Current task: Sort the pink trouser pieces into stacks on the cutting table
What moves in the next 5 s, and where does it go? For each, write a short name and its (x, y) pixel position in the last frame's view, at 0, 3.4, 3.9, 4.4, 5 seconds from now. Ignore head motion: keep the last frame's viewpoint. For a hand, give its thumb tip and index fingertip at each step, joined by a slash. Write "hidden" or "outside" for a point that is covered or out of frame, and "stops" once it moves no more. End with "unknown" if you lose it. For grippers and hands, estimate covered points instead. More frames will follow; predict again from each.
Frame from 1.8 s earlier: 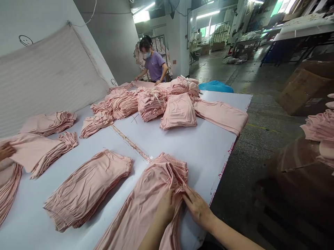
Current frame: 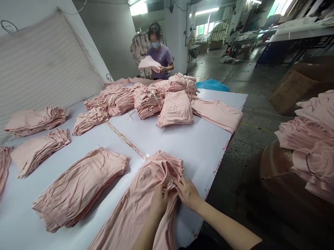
bunch of pink trousers: (82, 185) (55, 211) (42, 212) (18, 218) hidden
right hand: (177, 187)/(174, 183) (77, 225)/(71, 209) (71, 222)/(73, 207) (63, 230)/(60, 209) outside

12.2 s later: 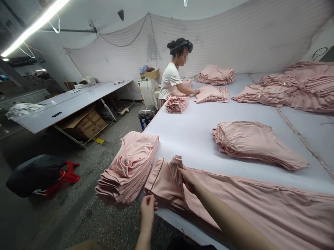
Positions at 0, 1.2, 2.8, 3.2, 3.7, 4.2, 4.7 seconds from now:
bunch of pink trousers: (256, 207) (236, 199) (241, 196) stops
bunch of pink trousers: (253, 142) (253, 142) (253, 142) (253, 142) (253, 142) (253, 142) (256, 135)
left hand: (154, 194)/(153, 196) (158, 195)/(157, 193) (240, 186)/(238, 180) (266, 193)/(260, 178) unknown
right hand: (177, 166)/(173, 163) (151, 190)/(151, 183) (297, 238)/(314, 232) (284, 247)/(294, 234) (317, 191)/(321, 179) (297, 157)/(297, 151) (243, 148)/(240, 135)

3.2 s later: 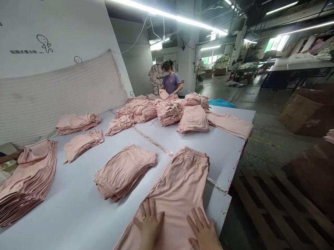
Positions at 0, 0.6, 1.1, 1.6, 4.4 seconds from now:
bunch of pink trousers: (126, 169) (126, 169) (126, 169) (131, 168) (187, 197)
right hand: (191, 238)/(186, 217) (170, 176)/(166, 167) (154, 163)/(153, 158) (131, 189)/(121, 180) (189, 153)/(184, 156)

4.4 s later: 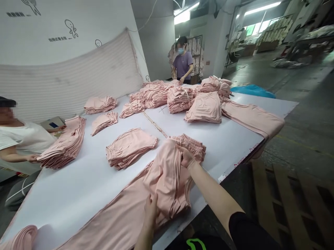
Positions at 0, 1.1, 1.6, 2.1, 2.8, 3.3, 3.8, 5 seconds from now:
bunch of pink trousers: (170, 177) (176, 170) (174, 170) (169, 168) (169, 160) (169, 163) (147, 195) (150, 196)
left hand: (154, 187)/(151, 187) (173, 199)/(164, 184) (149, 168)/(149, 171) (175, 193)/(176, 188) (176, 156)/(176, 158) (153, 168)/(152, 166) (95, 221)/(98, 220) (138, 213)/(133, 198)

